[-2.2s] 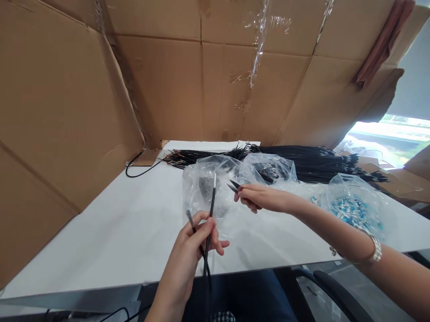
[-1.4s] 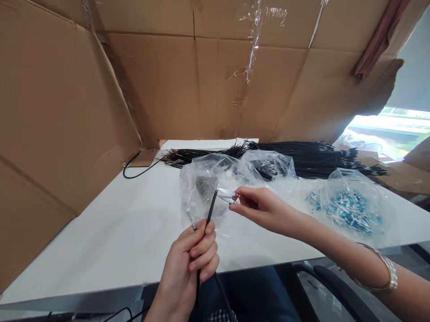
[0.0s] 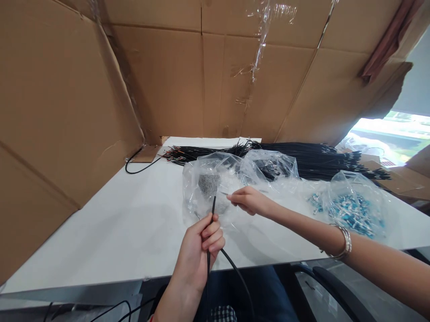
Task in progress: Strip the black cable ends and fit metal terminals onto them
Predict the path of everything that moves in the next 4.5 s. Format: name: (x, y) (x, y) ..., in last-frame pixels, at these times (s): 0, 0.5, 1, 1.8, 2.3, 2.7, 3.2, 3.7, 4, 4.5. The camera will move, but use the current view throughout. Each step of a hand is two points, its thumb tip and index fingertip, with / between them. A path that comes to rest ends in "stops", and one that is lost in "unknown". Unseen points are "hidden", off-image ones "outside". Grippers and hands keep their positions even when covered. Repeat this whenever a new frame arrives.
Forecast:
black cable with stripped ends: (212, 217) (207, 212) (220, 221) (217, 223) (226, 223) (230, 231) (229, 231) (236, 238) (235, 228) (228, 229)
small red-handled snips: (232, 198) (252, 200) (262, 192) (262, 193) (265, 189) (263, 192) (261, 192) (264, 190) (267, 193) (263, 201)
left hand: (212, 215)/(215, 218) (217, 209)/(215, 222) (225, 223)/(232, 225) (223, 222)/(226, 221) (229, 223)/(235, 239) (226, 235)/(235, 258) (225, 233)/(234, 256) (231, 242)/(238, 267) (232, 230)/(242, 250) (235, 226)/(237, 229)
right hand: (226, 196)/(238, 206) (241, 207)/(260, 215) (238, 203)/(231, 201) (232, 206)/(237, 210) (235, 200)/(235, 209) (237, 210)/(232, 210) (229, 221)/(238, 207) (236, 223)/(242, 212) (233, 216)/(260, 211) (233, 215)/(246, 207)

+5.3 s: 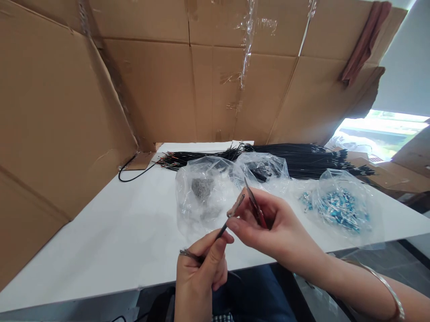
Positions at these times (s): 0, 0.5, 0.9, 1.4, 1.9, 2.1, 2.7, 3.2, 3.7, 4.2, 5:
black cable with stripped ends: (220, 234) (218, 237) (214, 234) (207, 225) (212, 222) (214, 221) (213, 228) (212, 227) (213, 225) (213, 224) (212, 228)
small red-handled snips: (255, 206) (256, 213) (254, 213) (247, 204) (232, 202) (231, 206) (226, 214) (231, 216) (230, 208) (231, 210) (232, 203)
left hand: (224, 233)/(229, 248) (223, 235)/(230, 242) (216, 235)/(227, 238) (209, 229)/(218, 247) (213, 224)/(218, 245) (212, 218)/(218, 237) (212, 222)/(216, 224) (213, 225)/(211, 225) (212, 224)/(213, 224) (211, 224)/(214, 224) (209, 219)/(218, 223)
right hand: (222, 228)/(237, 223) (220, 239)/(238, 225) (223, 225)/(251, 233) (228, 214)/(248, 217) (219, 215)/(241, 214) (220, 217)/(241, 218) (218, 216)/(237, 216) (221, 222)/(238, 220) (224, 222)/(233, 218) (222, 226)/(241, 216) (229, 216)/(242, 208)

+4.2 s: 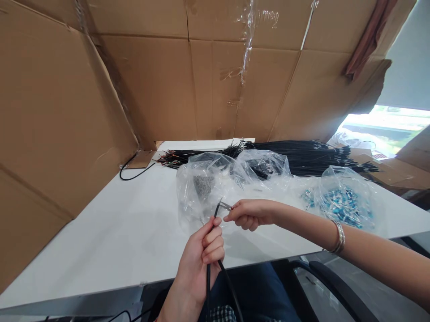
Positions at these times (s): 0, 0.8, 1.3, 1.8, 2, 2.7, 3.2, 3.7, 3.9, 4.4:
black cable with stripped ends: (214, 222) (212, 226) (217, 221) (212, 226) (211, 226) (211, 219) (207, 219) (201, 218) (206, 224) (212, 222)
small red-handled snips: (231, 208) (232, 201) (243, 209) (235, 206) (234, 205) (234, 206) (232, 204) (237, 207) (236, 214) (238, 209)
left hand: (212, 222)/(214, 222) (209, 217)/(218, 222) (225, 222)/(227, 220) (213, 232)/(214, 219) (212, 231)/(214, 219) (216, 219)/(220, 214) (209, 219)/(215, 214) (205, 219)/(210, 210) (207, 227)/(215, 217) (213, 226)/(220, 213)
right hand: (223, 224)/(241, 214) (229, 214)/(243, 206) (239, 220)/(255, 224) (234, 214)/(246, 221) (233, 214)/(245, 220) (232, 220)/(243, 215) (229, 217)/(239, 212) (232, 217)/(247, 219) (233, 225)/(245, 230) (235, 216)/(250, 220)

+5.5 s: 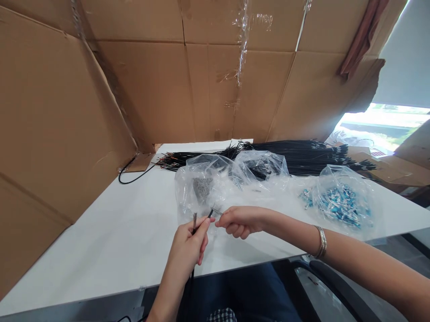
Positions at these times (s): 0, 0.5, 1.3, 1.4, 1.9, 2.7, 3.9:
black cable with stripped ends: (204, 222) (207, 217) (221, 242) (216, 243) (212, 244) (217, 223) (209, 210)
small red-handled snips: (224, 216) (240, 193) (267, 232) (266, 237) (265, 242) (240, 216) (228, 201)
left hand: (212, 218)/(217, 223) (211, 219)/(213, 212) (209, 249)/(216, 229) (209, 247)/(214, 229) (208, 246)/(216, 230) (215, 233)/(218, 216) (210, 210)/(213, 201)
right hand: (218, 228)/(230, 220) (227, 206)/(244, 207) (222, 239)/(235, 237) (220, 243)/(231, 240) (223, 241)/(221, 242) (228, 222)/(246, 234) (218, 211)/(238, 207)

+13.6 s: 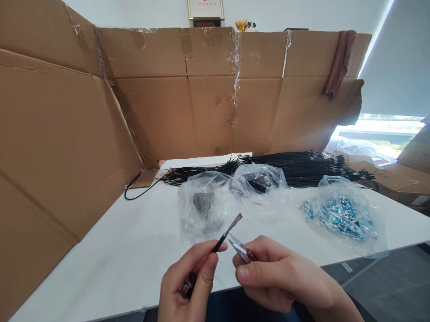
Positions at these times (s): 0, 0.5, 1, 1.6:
small red-handled snips: (244, 253) (239, 247) (234, 251) (251, 215)
right hand: (231, 275)/(255, 285) (228, 263)/(257, 273) (224, 276)/(253, 276) (239, 238)/(240, 237)

